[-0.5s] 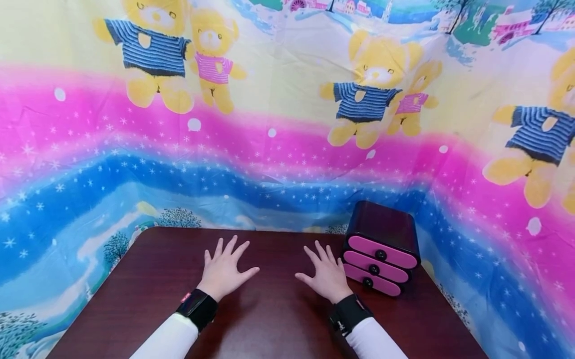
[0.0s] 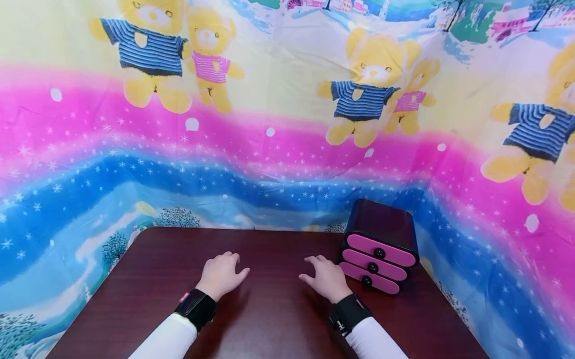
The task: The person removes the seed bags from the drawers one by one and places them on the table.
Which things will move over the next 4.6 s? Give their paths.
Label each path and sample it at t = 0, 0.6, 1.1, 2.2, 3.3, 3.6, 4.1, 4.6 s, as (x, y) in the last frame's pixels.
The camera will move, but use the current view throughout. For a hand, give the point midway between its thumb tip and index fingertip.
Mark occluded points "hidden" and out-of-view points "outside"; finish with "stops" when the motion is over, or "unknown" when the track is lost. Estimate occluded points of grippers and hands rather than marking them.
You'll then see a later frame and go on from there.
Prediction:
black and pink three-drawer organizer: (380, 242) (380, 242) (379, 242) (377, 242) (304, 242) (292, 241) (286, 240) (286, 240)
pink drawer with black knob: (381, 250) (381, 250) (380, 250) (379, 249) (306, 255) (294, 255) (288, 254) (288, 254)
left hand: (243, 268) (241, 264) (240, 265) (245, 270) (263, 249) (264, 241) (260, 239) (258, 240)
right hand: (303, 270) (330, 248) (413, 238) (412, 240) (334, 237) (321, 236) (315, 235) (316, 235)

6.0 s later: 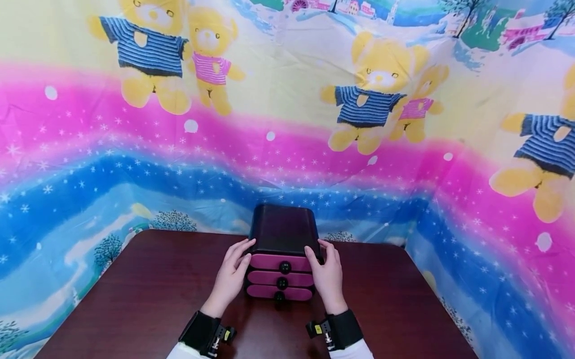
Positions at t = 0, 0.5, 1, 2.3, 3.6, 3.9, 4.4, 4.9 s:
pink drawer with black knob: (285, 263) (284, 263) (282, 261) (283, 273) (284, 291) stops
right hand: (314, 244) (308, 247) (278, 275) (280, 292) (279, 326) (277, 328) (304, 292) (305, 292)

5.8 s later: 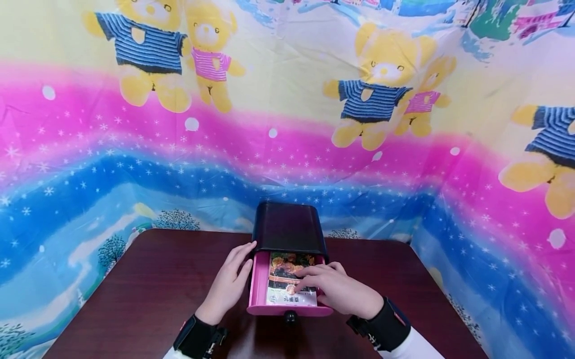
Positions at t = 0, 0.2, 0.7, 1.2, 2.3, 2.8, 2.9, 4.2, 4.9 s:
seed bag with orange flowers: (291, 279) (291, 279) (291, 278) (291, 276) (336, 246) (356, 229) (355, 229) (339, 270) (336, 268)
right hand: (307, 297) (307, 297) (306, 295) (313, 285) (360, 255) (374, 245) (373, 246) (353, 282) (349, 285)

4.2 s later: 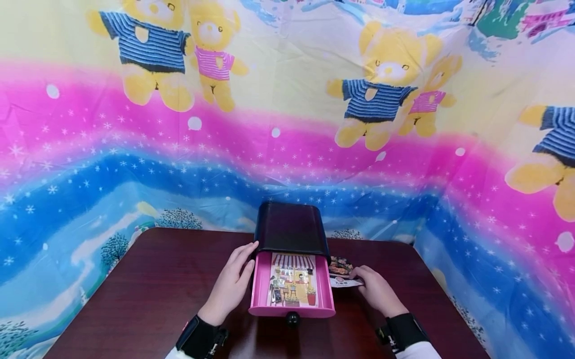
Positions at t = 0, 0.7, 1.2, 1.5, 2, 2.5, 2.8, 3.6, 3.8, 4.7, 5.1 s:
seed bag with orange flowers: (341, 272) (339, 269) (337, 266) (336, 265) (336, 263) (334, 265) (334, 254) stops
right hand: (356, 283) (351, 286) (348, 286) (347, 286) (347, 284) (346, 282) (347, 277) (314, 278) (308, 291) stops

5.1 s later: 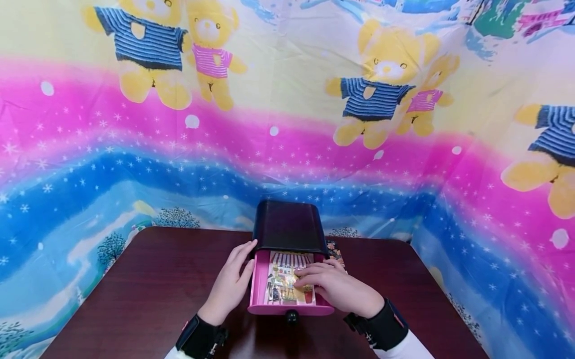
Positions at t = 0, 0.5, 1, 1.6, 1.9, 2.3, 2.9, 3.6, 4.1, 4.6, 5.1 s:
seed bag with striped awning illustration: (290, 278) (290, 278) (291, 266) (300, 257) (310, 251) (325, 242) (352, 231) (367, 243) (367, 249) (366, 254) (364, 262)
right hand: (305, 289) (305, 286) (310, 270) (321, 261) (333, 256) (346, 249) (367, 241) (382, 254) (384, 260) (380, 264) (380, 273)

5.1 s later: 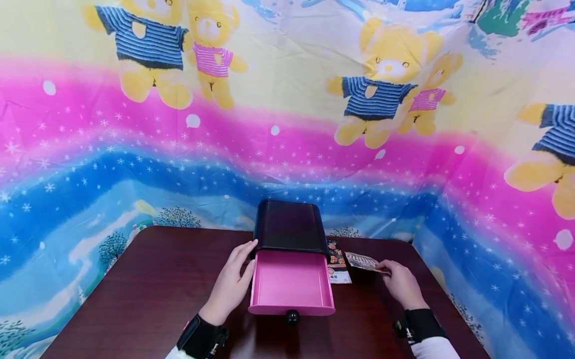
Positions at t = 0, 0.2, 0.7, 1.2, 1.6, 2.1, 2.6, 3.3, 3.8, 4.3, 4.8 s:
right hand: (381, 273) (383, 276) (385, 283) (386, 285) (383, 284) (373, 281) (370, 280) (369, 279) (355, 263) (323, 266) (282, 318)

